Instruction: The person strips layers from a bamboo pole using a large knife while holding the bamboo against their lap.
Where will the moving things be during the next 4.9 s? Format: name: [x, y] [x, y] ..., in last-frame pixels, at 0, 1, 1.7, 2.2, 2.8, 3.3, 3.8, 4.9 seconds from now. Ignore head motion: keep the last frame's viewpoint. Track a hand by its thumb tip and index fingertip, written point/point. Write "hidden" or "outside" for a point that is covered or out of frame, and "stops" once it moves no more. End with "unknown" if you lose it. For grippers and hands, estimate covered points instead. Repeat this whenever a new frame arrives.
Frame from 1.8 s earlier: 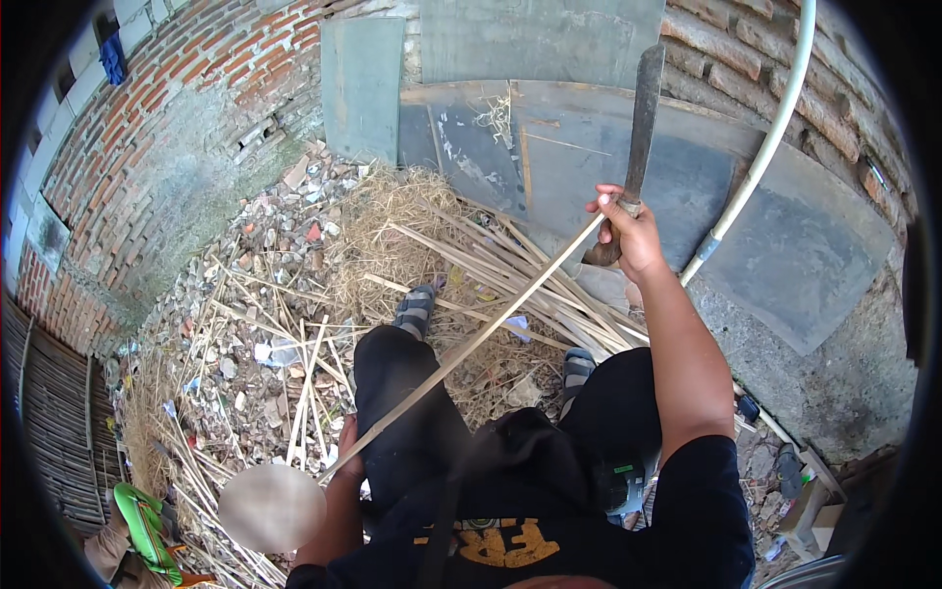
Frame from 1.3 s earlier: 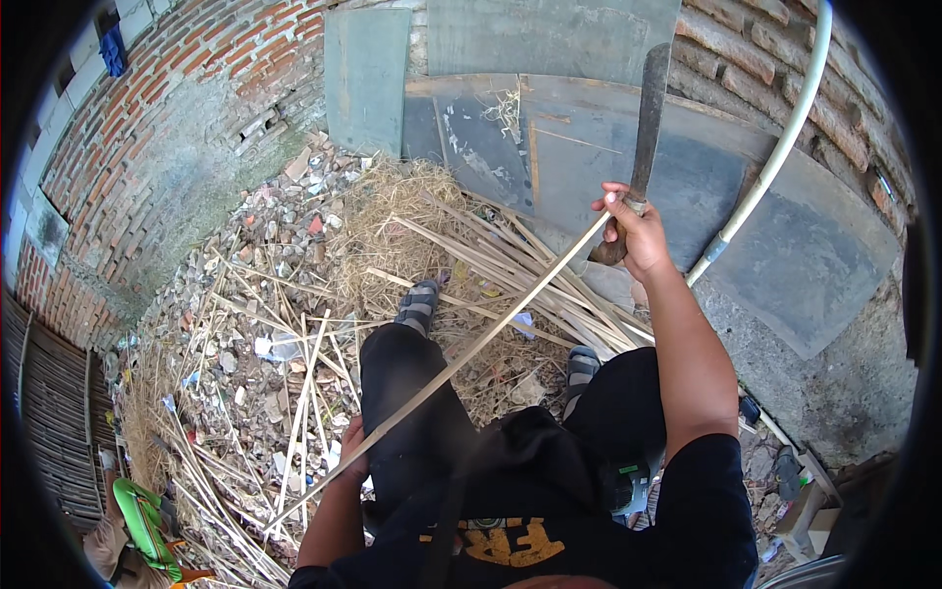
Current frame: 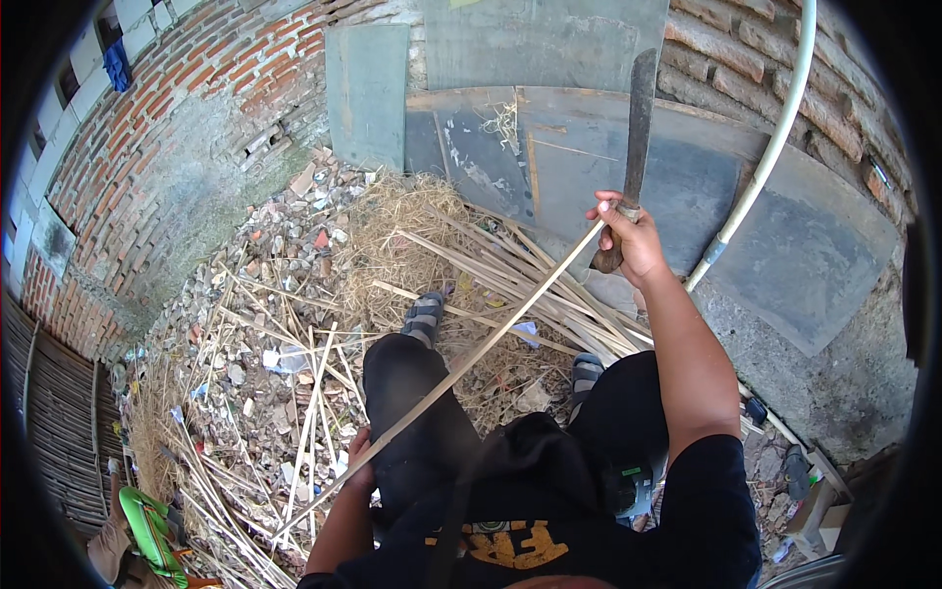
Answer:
long bamboo strip: [459, 371] [481, 350] [435, 297] [452, 309] [449, 317] [456, 315] [454, 303] [460, 303]
machete with wooden handle: [636, 156] [635, 159] [599, 152] [467, 292] [446, 320] [453, 313] [469, 261] [507, 212]
left hand: [372, 433]/[380, 425] [351, 499]/[336, 482] [363, 471]/[371, 487] [375, 463]/[373, 477] stops
right hand: [602, 202]/[597, 196] [602, 202]/[596, 195] [589, 214]/[602, 211] [538, 306]/[532, 295] [520, 316]/[512, 308] [531, 304]/[526, 294] [537, 288]/[530, 279] [566, 253]/[560, 238]

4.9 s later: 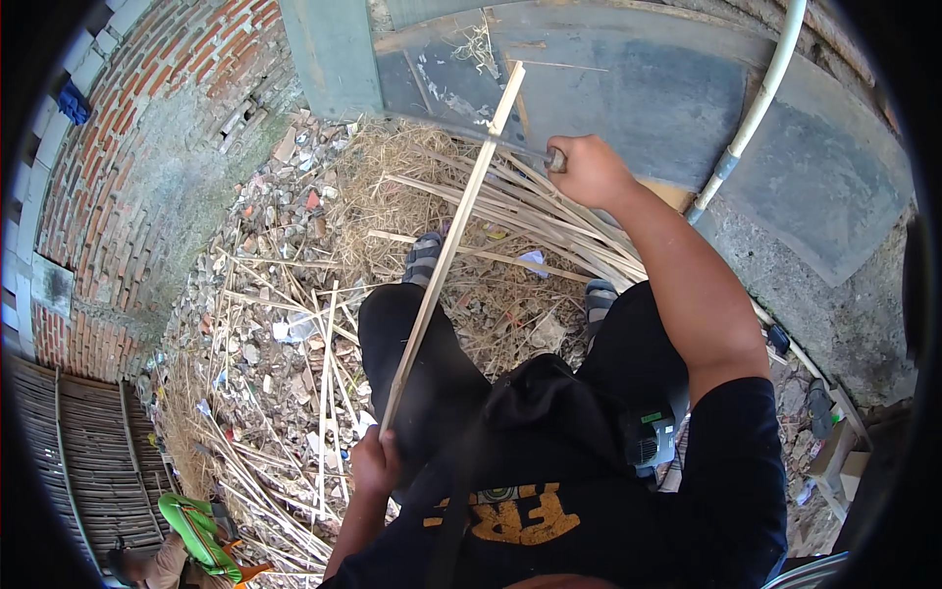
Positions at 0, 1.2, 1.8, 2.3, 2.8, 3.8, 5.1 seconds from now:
long bamboo strip: [452, 243] [451, 251] [457, 245] [457, 248] [456, 256] [469, 255] [452, 250]
machete with wooden handle: [486, 138] [442, 263] [457, 207] [450, 262] [452, 249] [459, 246] [448, 232]
left hand: [389, 430]/[386, 439] [398, 431]/[387, 435] [399, 427]/[386, 429] [399, 430]/[386, 432] [404, 441]/[398, 441] [402, 432]/[397, 433] [391, 433]/[395, 445]
right hand: [558, 175]/[549, 160] [528, 235]/[513, 221] [537, 201]/[528, 190] [535, 226]/[526, 215] [545, 223]/[530, 210] [548, 222]/[539, 210] [542, 227]/[528, 214]

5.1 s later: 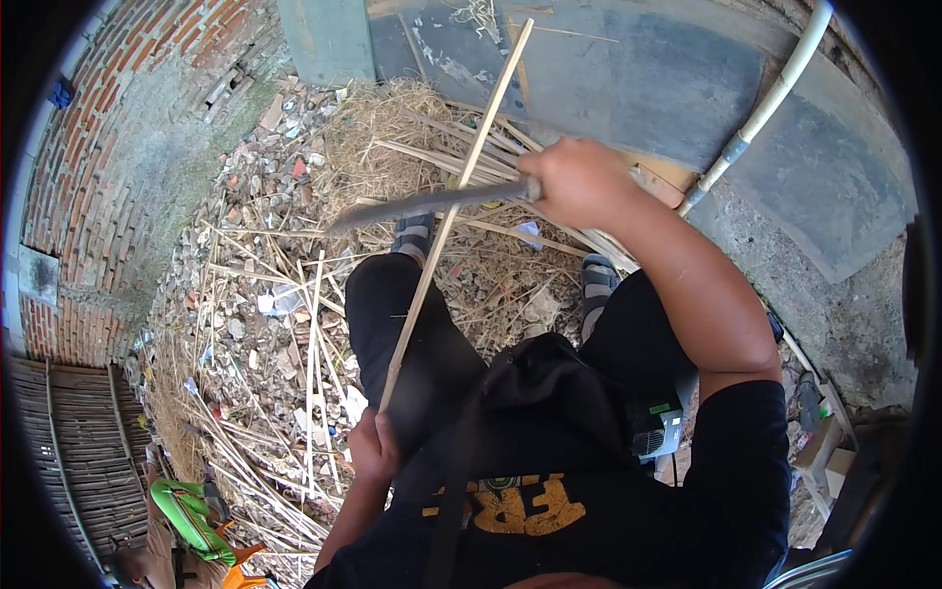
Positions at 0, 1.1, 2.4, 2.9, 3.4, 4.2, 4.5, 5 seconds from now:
machete with wooden handle: [449, 197] [463, 194] [440, 229] [442, 232] [445, 222] [499, 93] [453, 221] [453, 217]
right hand: [552, 197]/[537, 182] [555, 194]/[546, 182] [536, 202]/[525, 187] [539, 197]/[523, 180] [543, 196]/[531, 185] [583, 139]/[572, 122] [553, 189]/[542, 179] [561, 194]/[549, 183]

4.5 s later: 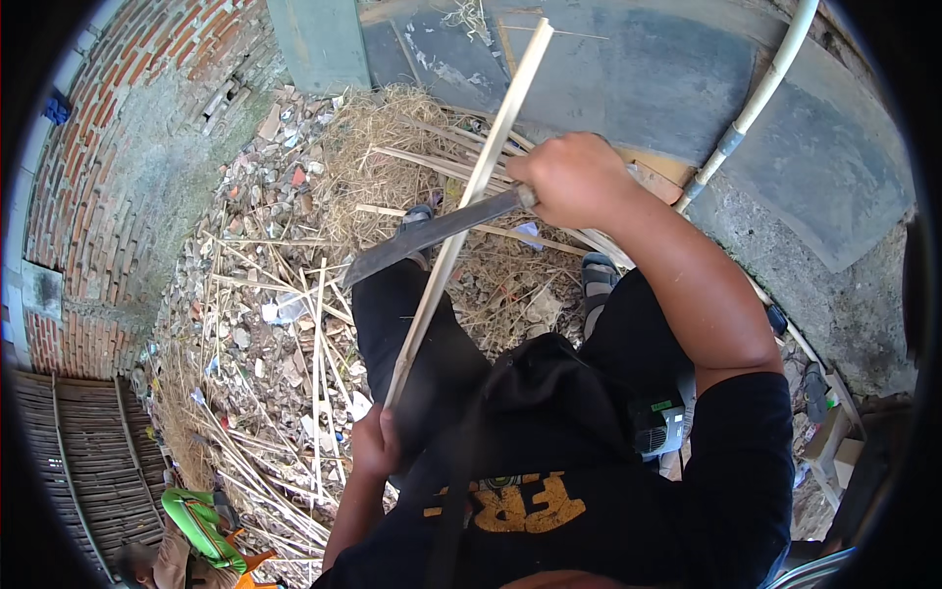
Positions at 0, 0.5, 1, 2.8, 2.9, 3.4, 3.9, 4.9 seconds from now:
machete with wooden handle: [450, 224] [451, 220] [481, 166] [453, 216] [490, 110] [488, 92] [498, 78] [465, 193]
left hand: [388, 409]/[392, 420] [390, 410]/[392, 421] [392, 411]/[392, 419] [382, 406]/[388, 421] [388, 400]/[391, 412] [384, 404]/[388, 419] [382, 404]/[387, 416] [385, 430]/[393, 433]
right hand: [549, 188]/[538, 179] [557, 194]/[545, 183] [570, 172]/[561, 159] [548, 172]/[535, 152] [562, 146]/[553, 130] [563, 133]/[556, 115] [565, 140]/[559, 123] [567, 168]/[555, 153]

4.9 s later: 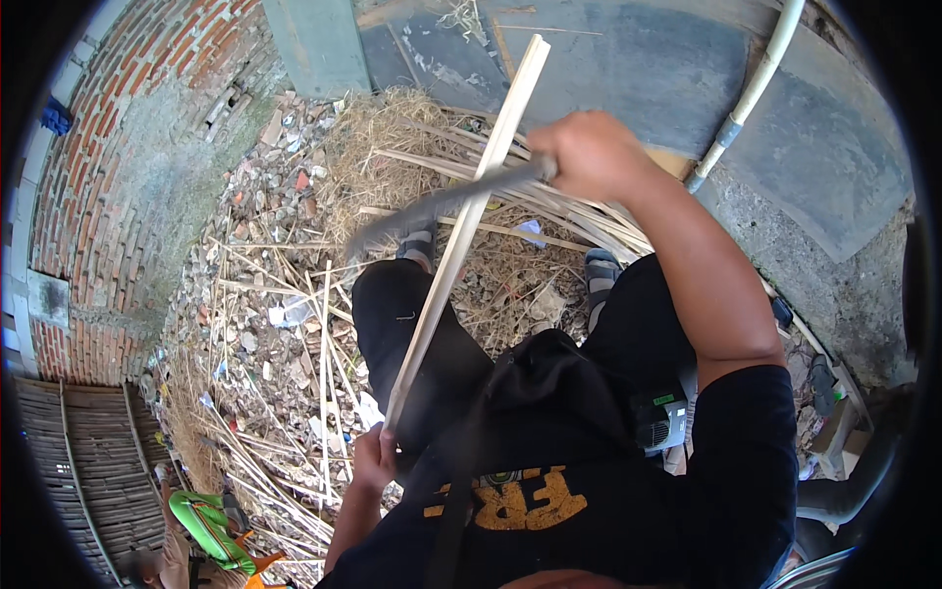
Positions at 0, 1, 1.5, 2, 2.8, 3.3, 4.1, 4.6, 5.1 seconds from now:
machete with wooden handle: [462, 193] [456, 195] [457, 139] [517, 57] [470, 151] [470, 159] [440, 195] [445, 172] [449, 148]
right hand: [561, 164]/[549, 151] [553, 166]/[532, 149] [557, 150]/[542, 131] [591, 113]/[587, 100] [565, 156]/[562, 142] [562, 171]/[557, 157] [535, 200]/[527, 190] [539, 186]/[528, 171] [543, 166]/[537, 152]

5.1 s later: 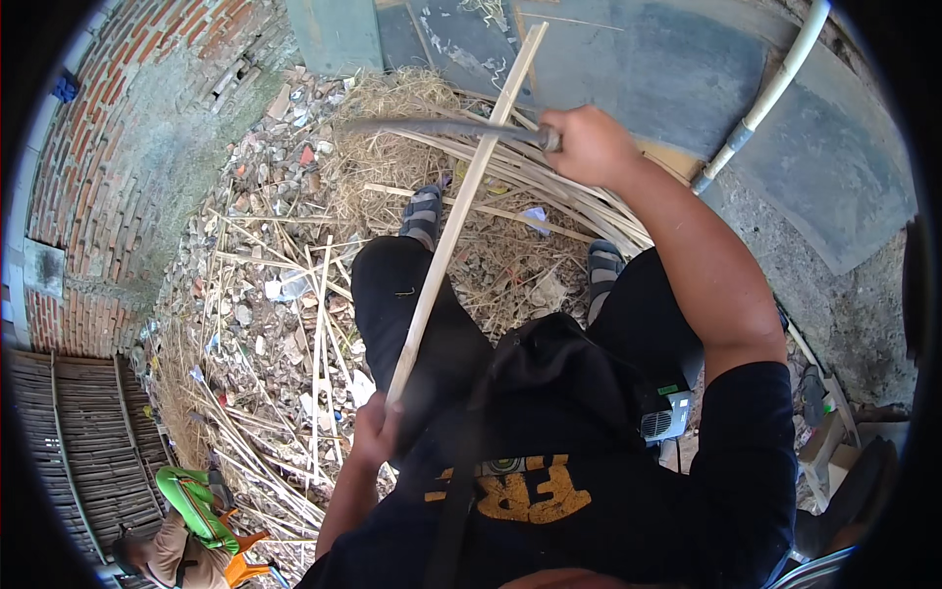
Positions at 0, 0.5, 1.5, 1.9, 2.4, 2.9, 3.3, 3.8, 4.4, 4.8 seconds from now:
long bamboo strip: [459, 211] [460, 206] [468, 217] [469, 221] [461, 209] [461, 211] [459, 208] [476, 225] [470, 214] [475, 213]
machete with wooden handle: [464, 127] [493, 90] [460, 211] [458, 191] [472, 167] [470, 167] [482, 116] [495, 143] [488, 177] [500, 102]
right hand: [556, 152]/[551, 138] [582, 126]/[572, 110] [550, 183]/[541, 169] [550, 181]/[536, 163] [566, 166]/[554, 151] [564, 155]/[553, 139] [572, 134]/[566, 119] [583, 147]/[573, 133] [583, 160]/[575, 148] [586, 129]/[587, 118]

